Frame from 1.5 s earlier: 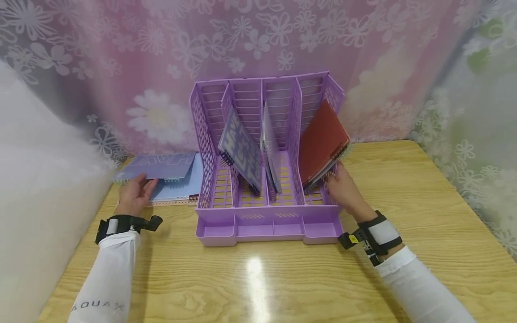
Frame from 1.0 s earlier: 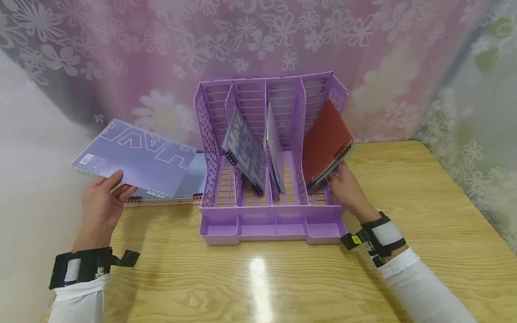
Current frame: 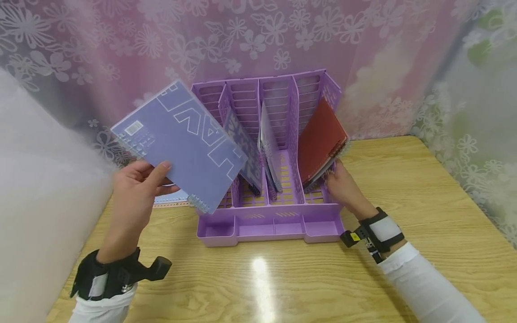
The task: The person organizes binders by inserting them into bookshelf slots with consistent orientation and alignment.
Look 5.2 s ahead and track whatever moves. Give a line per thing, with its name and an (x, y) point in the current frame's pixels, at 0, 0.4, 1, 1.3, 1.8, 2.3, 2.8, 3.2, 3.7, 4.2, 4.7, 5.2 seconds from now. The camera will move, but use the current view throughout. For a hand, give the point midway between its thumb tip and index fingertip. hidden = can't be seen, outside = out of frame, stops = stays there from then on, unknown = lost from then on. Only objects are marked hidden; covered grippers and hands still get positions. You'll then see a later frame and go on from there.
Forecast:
purple spiral notebook with white lettering: (179, 144) (222, 126) (229, 126) (241, 131) (242, 132) (244, 142) (247, 146) (238, 158) (236, 167) stops
light blue notebook with red rings: (170, 196) (170, 196) (170, 196) (170, 196) (170, 196) (170, 196) (170, 196) (170, 196) (170, 196) (170, 196) (170, 196) (160, 177)
left hand: (176, 162) (218, 146) (224, 144) (235, 148) (243, 152) (239, 157) (254, 180) (240, 195) (196, 200) (148, 196) (150, 203) (155, 199)

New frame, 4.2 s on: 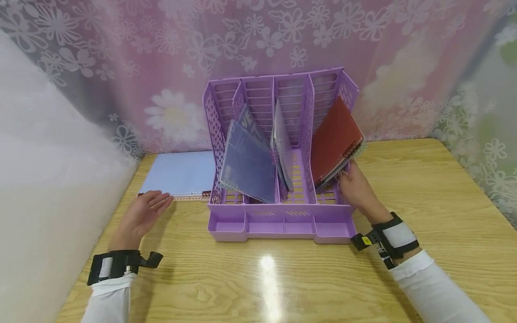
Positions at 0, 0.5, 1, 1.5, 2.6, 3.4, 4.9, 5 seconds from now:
light blue notebook with red rings: (179, 173) (179, 173) (177, 171) (174, 167) (140, 158) (120, 151) (206, 122) (208, 129)
left hand: (163, 190) (164, 196) (169, 193) (175, 177) (145, 173) (140, 182) (209, 150) (212, 151)

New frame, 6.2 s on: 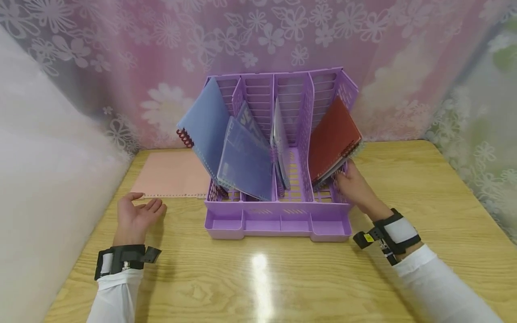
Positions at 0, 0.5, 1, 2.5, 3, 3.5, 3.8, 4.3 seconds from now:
pink spiral notebook: (172, 173) (172, 173) (169, 170) hidden (96, 171) hidden hidden (220, 119)
left hand: (147, 201) (150, 196) (160, 183) unknown
right hand: (338, 159) (341, 169) stops

